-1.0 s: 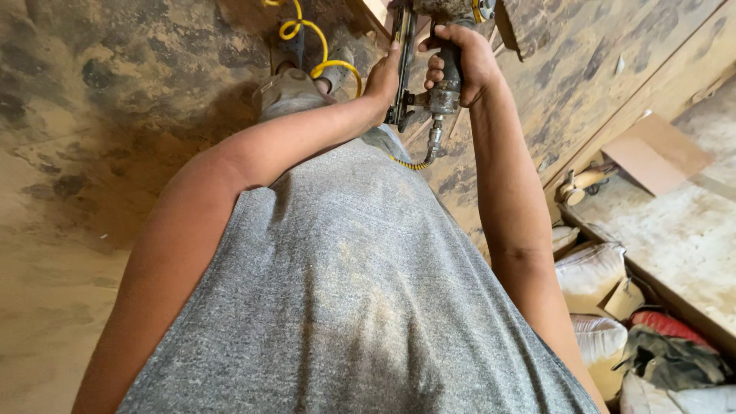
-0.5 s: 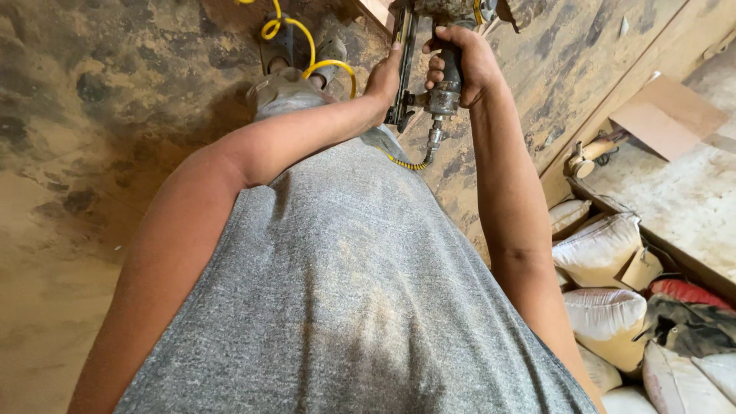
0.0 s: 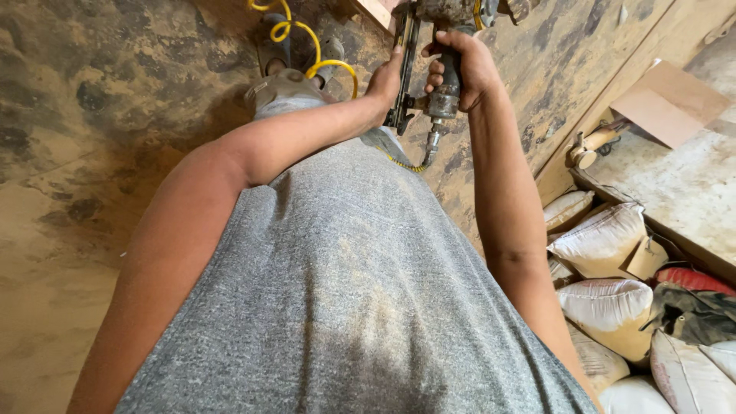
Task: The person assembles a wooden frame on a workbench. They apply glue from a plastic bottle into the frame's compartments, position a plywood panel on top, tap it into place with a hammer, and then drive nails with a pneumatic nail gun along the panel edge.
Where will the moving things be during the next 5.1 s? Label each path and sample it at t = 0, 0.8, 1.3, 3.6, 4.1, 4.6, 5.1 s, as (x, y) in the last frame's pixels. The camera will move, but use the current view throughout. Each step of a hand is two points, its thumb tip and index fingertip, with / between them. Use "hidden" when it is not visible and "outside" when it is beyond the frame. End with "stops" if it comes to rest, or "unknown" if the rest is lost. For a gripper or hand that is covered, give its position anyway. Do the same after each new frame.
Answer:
pneumatic nail gun: (437, 53) (474, 71) (515, 106) outside outside outside outside
yellow coiled air hose: (299, 30) (267, 5) (367, 24) outside outside outside outside
left hand: (401, 41)/(406, 57) (376, 79)/(367, 74) (423, 79)/(411, 67) unknown
right hand: (442, 34)/(431, 52) (490, 56)/(471, 60) (532, 88)/(528, 91) outside outside outside outside

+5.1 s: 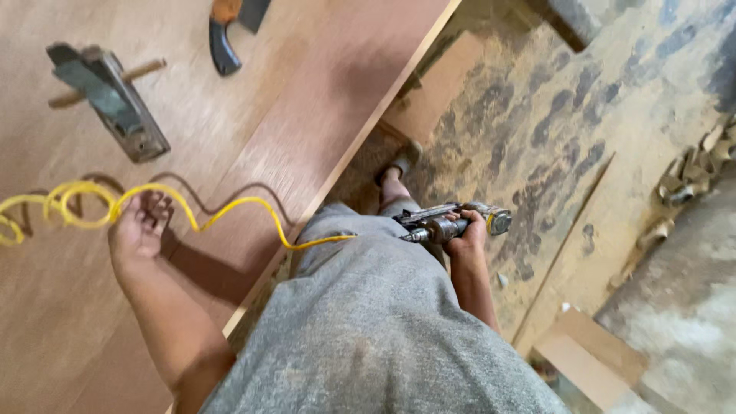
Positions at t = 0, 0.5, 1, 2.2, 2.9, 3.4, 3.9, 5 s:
pneumatic nail gun: (455, 223) (516, 132) (575, 86) (575, 90) outside outside outside outside
yellow coiled air hose: (113, 205) (168, 235) (228, 164) (248, 155) stops
left hand: (133, 192)/(147, 189) (171, 218)/(180, 198) (237, 160)/(214, 161) (416, 29)/outside outside outside outside outside
right hand: (463, 211)/(461, 212) (521, 118)/(519, 123) (582, 78)/(568, 78) (585, 81)/(567, 80) outside outside outside outside

